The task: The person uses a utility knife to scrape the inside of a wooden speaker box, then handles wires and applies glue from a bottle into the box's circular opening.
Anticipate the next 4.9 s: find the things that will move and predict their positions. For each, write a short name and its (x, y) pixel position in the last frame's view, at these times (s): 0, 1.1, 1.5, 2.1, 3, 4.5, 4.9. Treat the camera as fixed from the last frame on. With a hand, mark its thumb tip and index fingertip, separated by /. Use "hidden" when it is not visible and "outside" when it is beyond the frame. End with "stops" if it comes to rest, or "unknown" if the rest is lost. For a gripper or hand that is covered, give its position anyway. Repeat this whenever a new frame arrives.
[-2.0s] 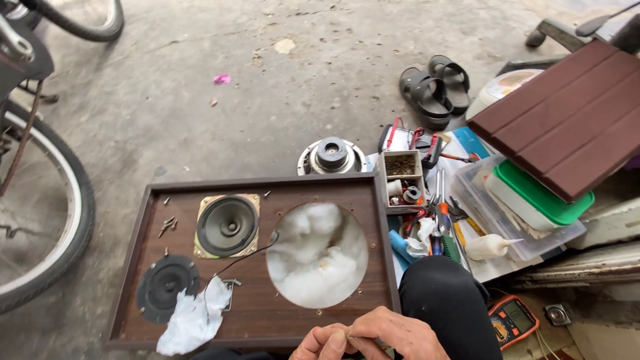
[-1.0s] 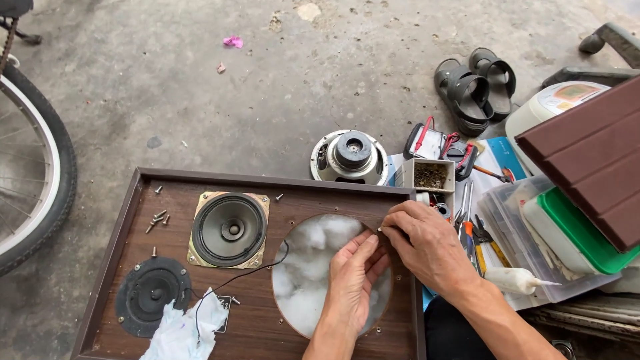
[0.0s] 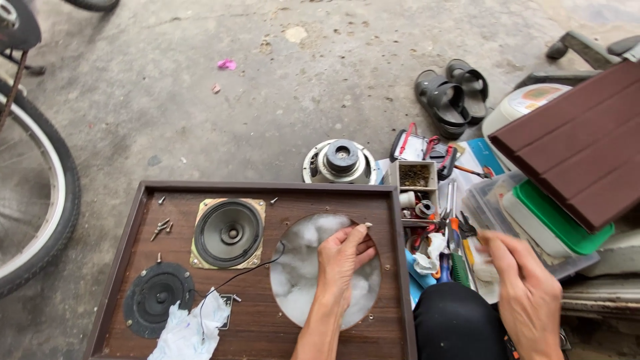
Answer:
metal tweezers: hidden (493, 277) (480, 266) (465, 254) (447, 224) (417, 217) (415, 220)
right hand: (493, 246)/(478, 239) (510, 311)/(499, 302) (506, 299)/(497, 286) (478, 278)/(476, 284) (412, 230)/(407, 222) (381, 221)/(384, 215) (382, 222)/(384, 216)

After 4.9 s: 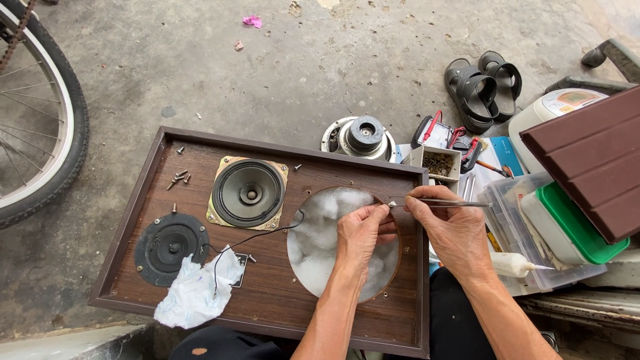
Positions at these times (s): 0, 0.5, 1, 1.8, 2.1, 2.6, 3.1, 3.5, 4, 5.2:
metal tweezers: (445, 203) (436, 203) (441, 199) (434, 196) (444, 199) (443, 200) (437, 203) (437, 199) (436, 199) (428, 198)
right hand: (410, 201)/(413, 195) (405, 201)/(406, 195) (410, 198)/(411, 193) (403, 196)/(406, 193) (410, 194)/(411, 189) (410, 201)/(412, 192) (423, 209)/(413, 195) (422, 205)/(413, 198) (422, 208)/(413, 198) (414, 204)/(406, 195)

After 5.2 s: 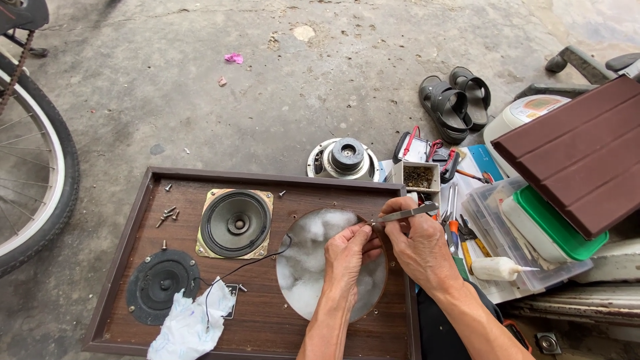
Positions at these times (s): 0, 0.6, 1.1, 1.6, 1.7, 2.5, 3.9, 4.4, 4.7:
metal tweezers: (405, 214) (406, 210) (403, 211) (398, 215) (398, 212) (413, 203) (402, 209) (398, 213) (393, 221)
right hand: (392, 221)/(384, 213) (390, 219)/(383, 216) (387, 217)/(379, 213) (385, 222)/(377, 213) (388, 219)/(379, 212) (397, 217)/(392, 209) (386, 219)/(382, 215) (386, 221)/(380, 217) (382, 234)/(374, 220)

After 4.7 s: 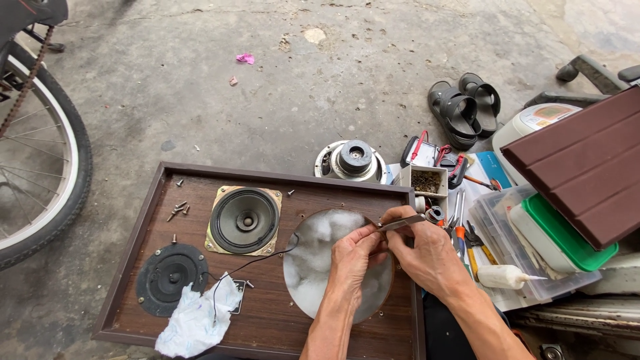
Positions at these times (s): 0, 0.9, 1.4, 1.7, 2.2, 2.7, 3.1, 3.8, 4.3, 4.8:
metal tweezers: (402, 223) (433, 218) (436, 212) (432, 212) (427, 217) (431, 217) (424, 218) (415, 220) (429, 212) (427, 215)
right hand: (391, 236)/(383, 221) (407, 224)/(409, 216) (406, 214)/(404, 214) (403, 214)/(401, 213) (399, 218)/(396, 213) (403, 219)/(402, 216) (397, 218)/(396, 214) (393, 223)/(390, 218) (403, 216)/(406, 216) (399, 219)/(400, 218)

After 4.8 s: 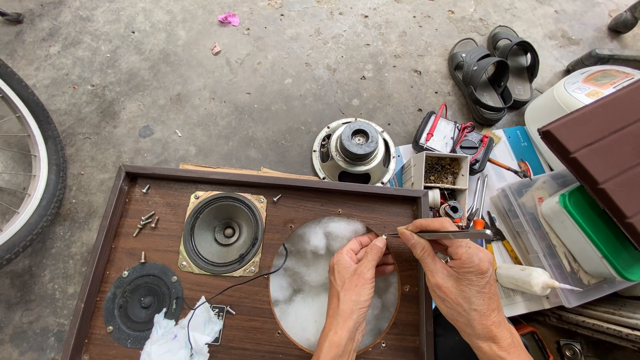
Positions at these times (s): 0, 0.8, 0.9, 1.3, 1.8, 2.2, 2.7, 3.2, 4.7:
metal tweezers: (442, 234) (422, 236) (424, 237) (420, 243) (416, 236) (414, 226) (417, 226) (420, 228) (410, 220)
right hand: (407, 238)/(407, 236) (396, 245)/(392, 237) (396, 244)/(395, 235) (392, 248)/(389, 242) (398, 246)/(390, 235) (392, 241)/(397, 232) (386, 228)/(408, 244) (398, 243)/(401, 236) (397, 233)/(404, 233)

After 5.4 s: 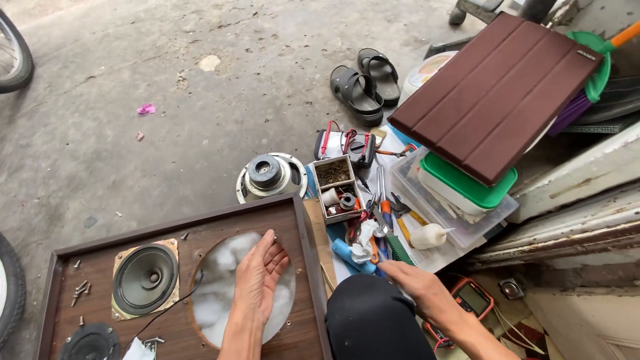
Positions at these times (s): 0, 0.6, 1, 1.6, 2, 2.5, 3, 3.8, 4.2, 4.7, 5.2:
white plastic glue bottle with nozzle: (428, 236) (428, 236) (430, 230) (371, 222) (346, 245) (335, 254) (342, 256) (430, 241) (388, 227) (385, 230) (332, 219)
white fluffy speaker stuffing: (226, 286) (226, 286) (226, 286) (226, 286) (255, 277) (269, 273) (250, 280) (266, 284) (263, 277) (242, 289) (242, 289)
left hand: (272, 234)/(272, 237) (260, 252)/(261, 249) (263, 260)/(256, 249) (278, 284)/(260, 271) (304, 291)/(283, 295) (274, 282)/(271, 280) (284, 326)/(280, 298) (249, 248)/(255, 249) (240, 265)/(239, 268) (262, 325)/(240, 319) (290, 318)/(296, 316)
right hand: (394, 285)/(380, 265) (416, 252)/(445, 244) (416, 233)/(437, 227) (376, 223)/(369, 209) (350, 245)/(344, 224) (340, 260)/(340, 235) (349, 261)/(348, 237) (421, 226)/(414, 234) (391, 234)/(381, 226) (387, 232)/(392, 205) (335, 220)/(332, 198)

